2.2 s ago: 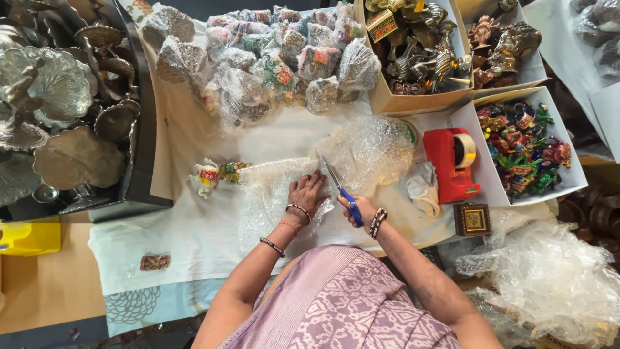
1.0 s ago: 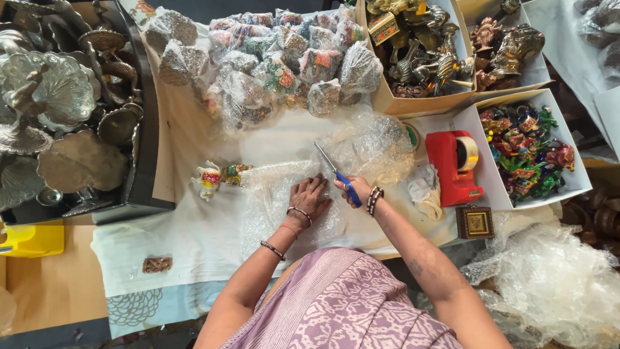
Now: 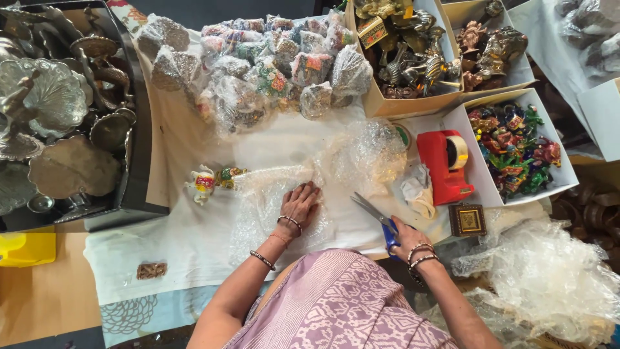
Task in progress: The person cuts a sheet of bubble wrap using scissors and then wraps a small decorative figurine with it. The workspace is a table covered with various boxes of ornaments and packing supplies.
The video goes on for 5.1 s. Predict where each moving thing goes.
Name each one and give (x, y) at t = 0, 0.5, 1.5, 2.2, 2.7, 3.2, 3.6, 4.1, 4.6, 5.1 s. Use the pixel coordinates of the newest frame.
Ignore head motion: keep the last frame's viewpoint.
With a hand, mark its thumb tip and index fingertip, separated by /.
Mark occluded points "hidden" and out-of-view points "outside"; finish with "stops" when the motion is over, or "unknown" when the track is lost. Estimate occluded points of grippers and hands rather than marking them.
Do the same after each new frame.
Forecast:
blue-handled scissors: (382, 219) (395, 232) stops
sheet of bubble wrap: (284, 202) (281, 201) (290, 174) (308, 195) (310, 191) (303, 189) (320, 189) (316, 194) (322, 185) (318, 191)
left hand: (316, 206)/(317, 189) (316, 222)/(311, 193) (266, 159)/(278, 139) (325, 213)/(325, 189) (327, 222)/(328, 197) (322, 223)/(323, 199) (323, 221)/(325, 197) (295, 202)/(290, 181) (332, 214)/(330, 191) (330, 216)/(328, 192)
right hand: (388, 248)/(395, 217) (362, 197)/(367, 173) (318, 229)/(315, 219) (350, 194)/(364, 176) (344, 178)/(347, 160) (326, 183)/(329, 175) (360, 186)/(373, 172) (327, 216)/(325, 194) (331, 220)/(331, 198) (324, 177)/(342, 160)

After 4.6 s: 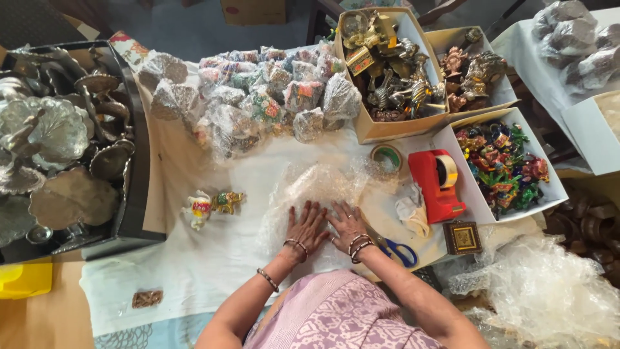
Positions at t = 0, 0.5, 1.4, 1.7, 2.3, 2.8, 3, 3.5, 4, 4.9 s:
sheet of bubble wrap: (318, 202) (314, 208) (314, 209) (316, 203) (319, 205) (310, 201) (328, 211) (336, 211) (328, 211) (334, 211)
left hand: (328, 231)/(325, 208) (326, 232)/(324, 209) (326, 231)/(324, 207) (319, 225)/(321, 206) (291, 180)/(283, 161) (283, 202)/(282, 203) (300, 214)/(297, 215) (308, 208)/(307, 207) (289, 175)/(285, 169) (310, 204)/(310, 197)
right hand: (328, 236)/(328, 214) (320, 194)/(337, 177) (356, 172)/(363, 156) (319, 236)/(323, 207) (320, 239)/(322, 213) (319, 236)/(321, 209) (320, 244)/(315, 218) stops

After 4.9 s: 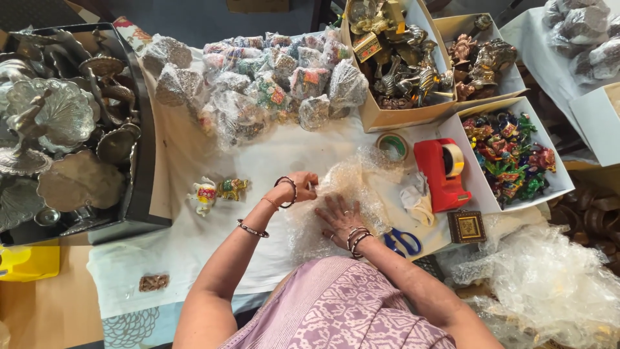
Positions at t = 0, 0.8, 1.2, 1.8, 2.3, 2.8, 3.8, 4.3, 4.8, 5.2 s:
blue-handled scissors: (391, 234) (391, 234) (391, 234) (391, 234) (391, 234) (391, 234) (392, 228) (390, 226) (391, 217) (400, 217)
sheet of bubble wrap: (337, 202) (319, 195) (321, 198) (310, 178) (330, 179) (320, 187) (317, 184) (313, 182) (310, 184) (316, 182)
left hand: (313, 194)/(313, 187) (323, 204)/(328, 187) (317, 207)/(322, 189) (315, 214)/(309, 193) (301, 186)/(273, 165) (294, 209)/(283, 205) (325, 221)/(319, 195) (324, 217)/(314, 192) (330, 217)/(318, 191) (316, 200)/(313, 178)
right hand: (323, 233)/(316, 209) (322, 233)/(317, 212) (348, 199)/(365, 177) (328, 177)/(328, 159) (328, 216)/(332, 192) (340, 218)/(331, 195) (389, 238)/(392, 228) (395, 252)/(394, 223) (406, 237)/(405, 218) (335, 222)/(328, 196)

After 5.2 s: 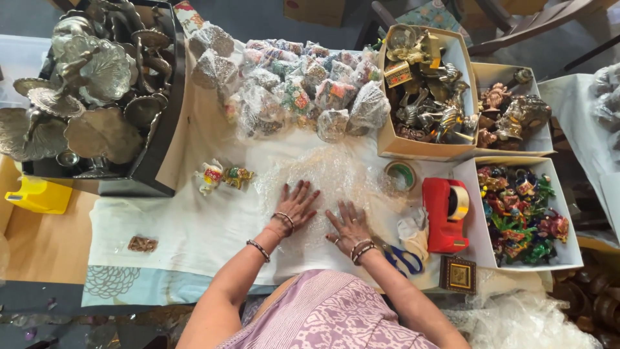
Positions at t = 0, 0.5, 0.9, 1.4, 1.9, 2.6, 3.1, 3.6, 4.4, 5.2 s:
blue-handled scissors: (391, 250) (391, 250) (391, 250) (391, 250) (390, 247) (390, 248) (389, 249) (383, 253) (356, 255) (365, 255)
sheet of bubble wrap: (320, 192) (316, 199) (320, 195) (317, 192) (316, 188) (321, 193) (315, 174) (310, 177) stops
left hand: (316, 210)/(318, 188) (285, 171)/(279, 151) (320, 217)/(321, 194) (323, 244)/(325, 219) (317, 235)/(320, 217) (313, 168)/(302, 143) (310, 153)/(297, 123) (314, 223)/(315, 202) (320, 215)/(314, 199) (317, 224)/(316, 214)
right hand: (328, 236)/(328, 208) (329, 236)/(329, 212) (329, 237)/(330, 212) (386, 247)/(388, 238) (394, 271)/(399, 245) (400, 275)/(399, 245) (400, 277)/(402, 246) (393, 281)/(395, 256) (362, 271)/(356, 253) (367, 270)/(365, 257)

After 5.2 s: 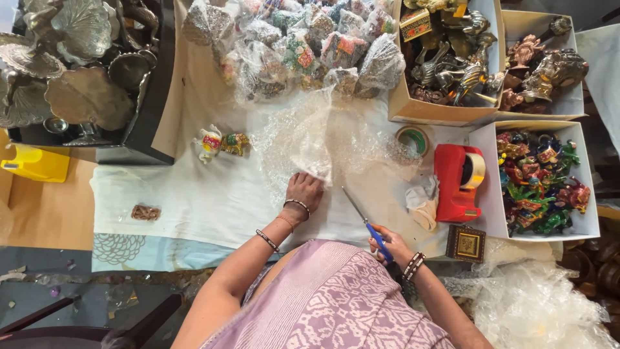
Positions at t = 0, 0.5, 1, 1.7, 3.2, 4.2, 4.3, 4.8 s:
blue-handled scissors: (369, 225) (384, 213) stops
sheet of bubble wrap: (315, 143) (309, 143) (314, 152) (313, 151) (291, 144) (314, 167) (314, 166) (314, 159)
small bubble wrap offcut: (393, 151) (393, 151) (393, 151) (393, 151) (434, 132) (430, 136) stops
left hand: (320, 193)/(320, 183) (316, 189)/(317, 185) (319, 188)/(300, 185) (284, 166)/(292, 165) (302, 171)/(302, 173) (315, 197)/(310, 170) (319, 201)/(315, 172) (324, 195)/(319, 165)
right hand: (371, 241)/(369, 227) (382, 240)/(395, 208) (393, 219)/(397, 202) (333, 179)/(328, 172) (403, 151)/(422, 134) (386, 195)/(390, 189) (386, 208)/(389, 203) (392, 241)/(393, 225)

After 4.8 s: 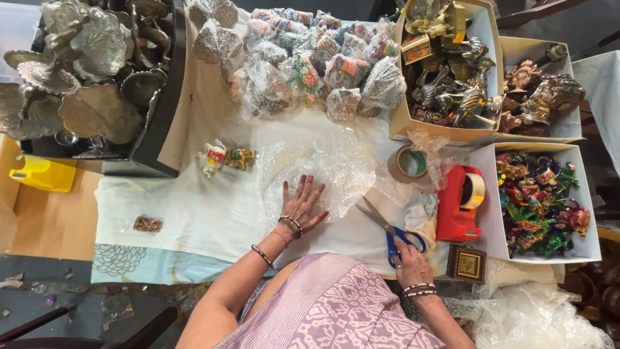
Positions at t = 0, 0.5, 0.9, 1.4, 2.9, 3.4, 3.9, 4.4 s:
blue-handled scissors: (390, 230) (389, 229) (383, 234) (383, 252) (357, 245) (357, 244) (357, 246) (355, 239)
sheet of bubble wrap: (318, 176) (321, 175) (323, 176) (319, 177) (334, 176) (333, 174) (324, 176) (306, 178)
left hand: (327, 211)/(323, 183) (327, 214)/(327, 189) (329, 218)/(327, 188) (329, 217)/(326, 188) (330, 225)/(327, 215) (332, 218)/(329, 216) (334, 219)/(331, 215) (331, 216)/(333, 207)
right hand: (394, 259)/(396, 243) (395, 257)/(404, 232) (385, 263)/(399, 235) (393, 276)/(388, 256) (360, 258)/(355, 255) (359, 256)/(355, 255) (359, 256)/(354, 255) (351, 247)/(349, 246)

